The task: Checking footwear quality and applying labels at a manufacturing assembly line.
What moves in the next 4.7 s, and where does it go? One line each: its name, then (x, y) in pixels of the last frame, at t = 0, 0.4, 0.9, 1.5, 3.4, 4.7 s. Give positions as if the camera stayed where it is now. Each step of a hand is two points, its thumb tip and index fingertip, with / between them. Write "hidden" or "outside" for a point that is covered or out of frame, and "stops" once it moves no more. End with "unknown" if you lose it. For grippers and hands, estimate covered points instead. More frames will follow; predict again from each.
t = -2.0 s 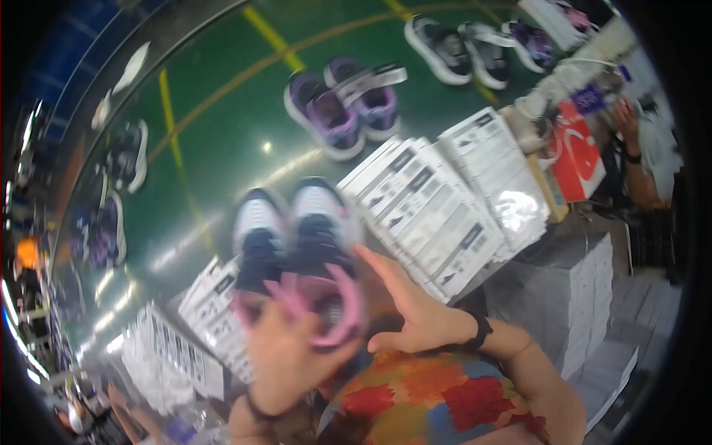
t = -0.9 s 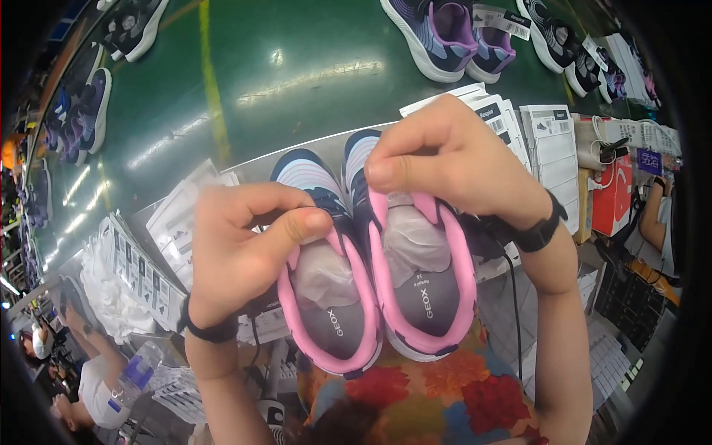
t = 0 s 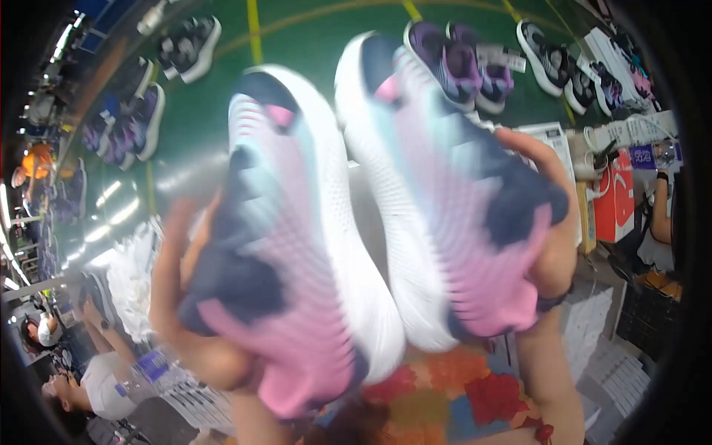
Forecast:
navy and pink sneaker: (300, 239) (300, 236) (290, 213) (284, 116) stops
navy and pink sneaker: (445, 195) (426, 196) (432, 173) (362, 76) stops
barcode label sticker: hidden hidden hidden (255, 248) (388, 279) (454, 20)
partly used sheet of barcode labels: (237, 265) (237, 265) (237, 265) (271, 269) (254, 253) hidden
left hand: (252, 271)/(211, 212) (225, 268)/(213, 227) (229, 212)/(242, 173) (240, 275)/(219, 276) (227, 297)/(223, 288) (296, 60)/(296, 43)
right hand: (474, 225)/(468, 149) (460, 240)/(454, 173) (439, 186)/(427, 140) (307, 248)/(293, 210) (474, 219)/(453, 218) (426, 54)/(458, 33)

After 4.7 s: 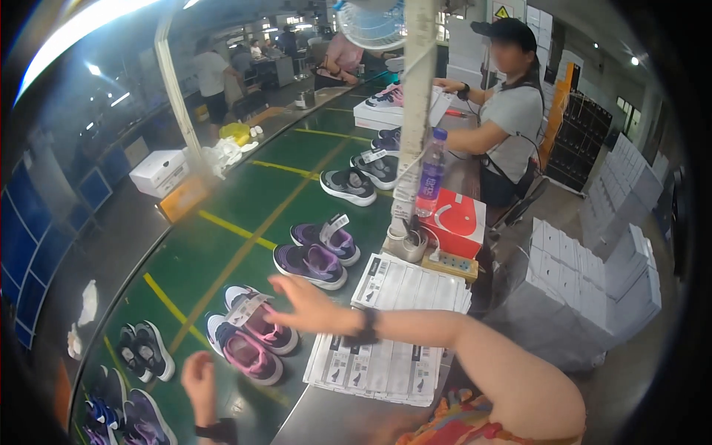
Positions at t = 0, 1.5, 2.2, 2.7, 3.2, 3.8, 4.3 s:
black and grey sneaker: (133, 354) outside outside outside outside (212, 386) (244, 382)
black and grey sneaker: (155, 349) (365, 424) (392, 429) (353, 427) (329, 414) (249, 357) (276, 352)
left hand: (210, 364)/(200, 351) outside outside outside outside/(247, 437) (215, 395)/(189, 389) (390, 340)/(382, 328)
right hand: (273, 323)/(277, 284) (376, 444)/(360, 442) (306, 427)/(311, 426) (385, 426)/(339, 416) (338, 414)/(306, 384) (274, 408)/(263, 395) (369, 303)/(374, 298)

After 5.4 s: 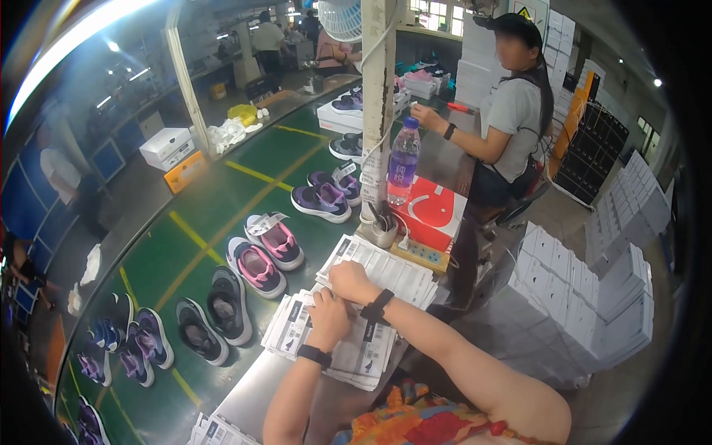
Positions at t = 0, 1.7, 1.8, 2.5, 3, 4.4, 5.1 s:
barcode label sticker: (337, 258) (259, 353) (253, 350) (219, 285) (241, 261) stops
white label backing sheet: (384, 273) (384, 273) (384, 273) (384, 273) (371, 268) (604, 277) hidden
left hand: (343, 314)/(340, 297) (282, 429)/(289, 368) (287, 421)/(280, 367) (222, 288)/(224, 298) (289, 313)/(271, 307) (367, 308)/(371, 315) (199, 371)/(162, 346)
right hand: (334, 281)/(337, 280) (270, 322)/(270, 316) (260, 320)/(261, 315) (236, 281)/(240, 273) (355, 292)/(364, 281) (575, 293)/(578, 289) (501, 293)/(503, 285)

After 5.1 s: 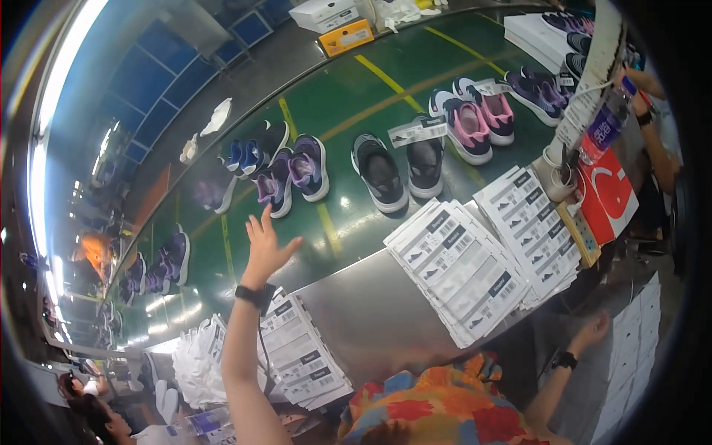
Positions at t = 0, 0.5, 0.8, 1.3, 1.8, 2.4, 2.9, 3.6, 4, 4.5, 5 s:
black and purple sneaker: (274, 184) (287, 201) (331, 303) (324, 328) (329, 319) (344, 336) (301, 327) (326, 189) (346, 181) stops
black and purple sneaker: (309, 168) (316, 187) (368, 296) (358, 316) (364, 313) (382, 327) (385, 297) (361, 193) (379, 182) stops
barcode label sticker: (487, 300) (487, 300) (487, 300) (487, 300) (487, 300) (487, 300) (487, 300) (487, 300) (487, 300) (491, 294) (537, 288)
left hand: (302, 241)/(272, 205) (325, 217)/(312, 198) (375, 364)/(368, 341) (339, 324)/(330, 314) (332, 305)/(332, 308) (357, 365)/(343, 333) (287, 372)/(274, 327) (319, 207)/(307, 180) (431, 303)/(438, 280) (439, 311)/(450, 295) (467, 353)/(483, 293)
right hand: (600, 318)/(606, 312) (537, 291)/(543, 275) (385, 340)/(389, 297) (367, 300)/(364, 296) (363, 294)/(365, 295) (407, 353)/(386, 317) (393, 324)/(383, 272) (371, 196)/(374, 179) (475, 324)/(479, 318) (473, 326)/(474, 321) (529, 318)/(531, 313)

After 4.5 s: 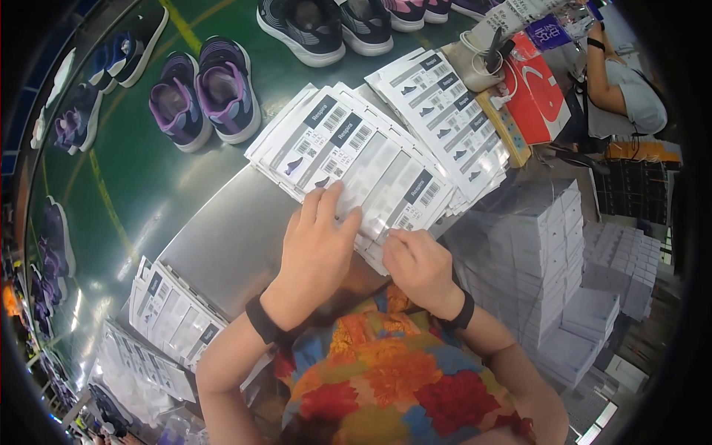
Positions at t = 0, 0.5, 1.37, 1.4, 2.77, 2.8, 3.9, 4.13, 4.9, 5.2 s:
black sneaker with blue lining: (108, 61) (108, 61) (108, 61) (108, 61) (188, 265) (196, 254) (207, 259) (207, 257) (212, 270) (211, 261)
black sneaker with blue lining: (139, 44) (139, 44) (139, 44) (139, 44) (233, 228) (240, 222) (250, 220) (252, 217) (252, 222) (244, 229)
barcode label sticker: (411, 205) (488, 197) (230, 62) (225, 58) (303, 6) stops
left hand: (342, 235)/(354, 213) (406, 298)/(411, 212) (100, 164)/(67, 152) (95, 159)/(63, 144) (228, 299)/(191, 270) (228, 296)/(189, 270) outside/(109, 426) outside/(124, 416) (200, 342)/(179, 311) (219, 290)/(179, 253)
right hand: (392, 247)/(393, 240) (480, 238)/(482, 232) (233, 58)/(251, 6) (229, 49)/outside (248, 318)/(246, 296) (252, 314)/(250, 296) (258, 309)/(257, 286) (257, 308)/(257, 285) (265, 306)/(259, 272) (284, 252)/(263, 198)

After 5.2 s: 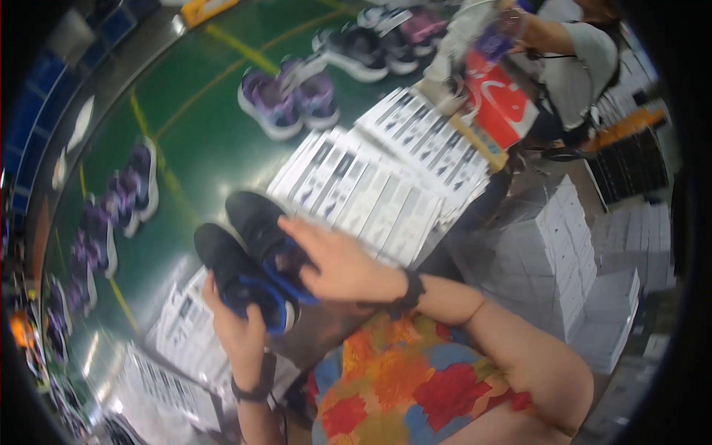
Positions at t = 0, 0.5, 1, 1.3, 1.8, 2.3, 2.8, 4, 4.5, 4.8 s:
black sneaker with blue lining: (243, 279) (248, 290) (257, 280) (253, 278) (220, 283) (216, 286) (232, 296) (208, 205) (198, 162) (198, 162)
black sneaker with blue lining: (274, 245) (282, 259) (289, 249) (290, 245) (274, 245) (267, 251) (268, 271) (284, 156) (236, 137) (236, 137)
partly used sheet of barcode labels: (195, 328) (195, 328) (195, 328) (195, 328) (195, 328) (195, 328) (195, 328) (195, 328) (195, 328) (208, 361)
left hand: (249, 306)/(213, 273) (262, 316)/(216, 280) (277, 309)/(249, 289) (261, 287)/(244, 272) (204, 240)/(200, 240) (203, 240)/(203, 243) (239, 288)/(227, 281) (188, 212)/(200, 200) (230, 358)/(208, 345) (213, 411)/(194, 402)
right hand: (308, 266)/(288, 220) (319, 265)/(296, 227) (316, 286)/(294, 263) (293, 253)/(282, 243) (229, 202)/(236, 202) (226, 209)/(234, 211) (264, 261)/(268, 252) (310, 117)/(289, 129) (224, 169)/(205, 141) (197, 336)/(182, 325)

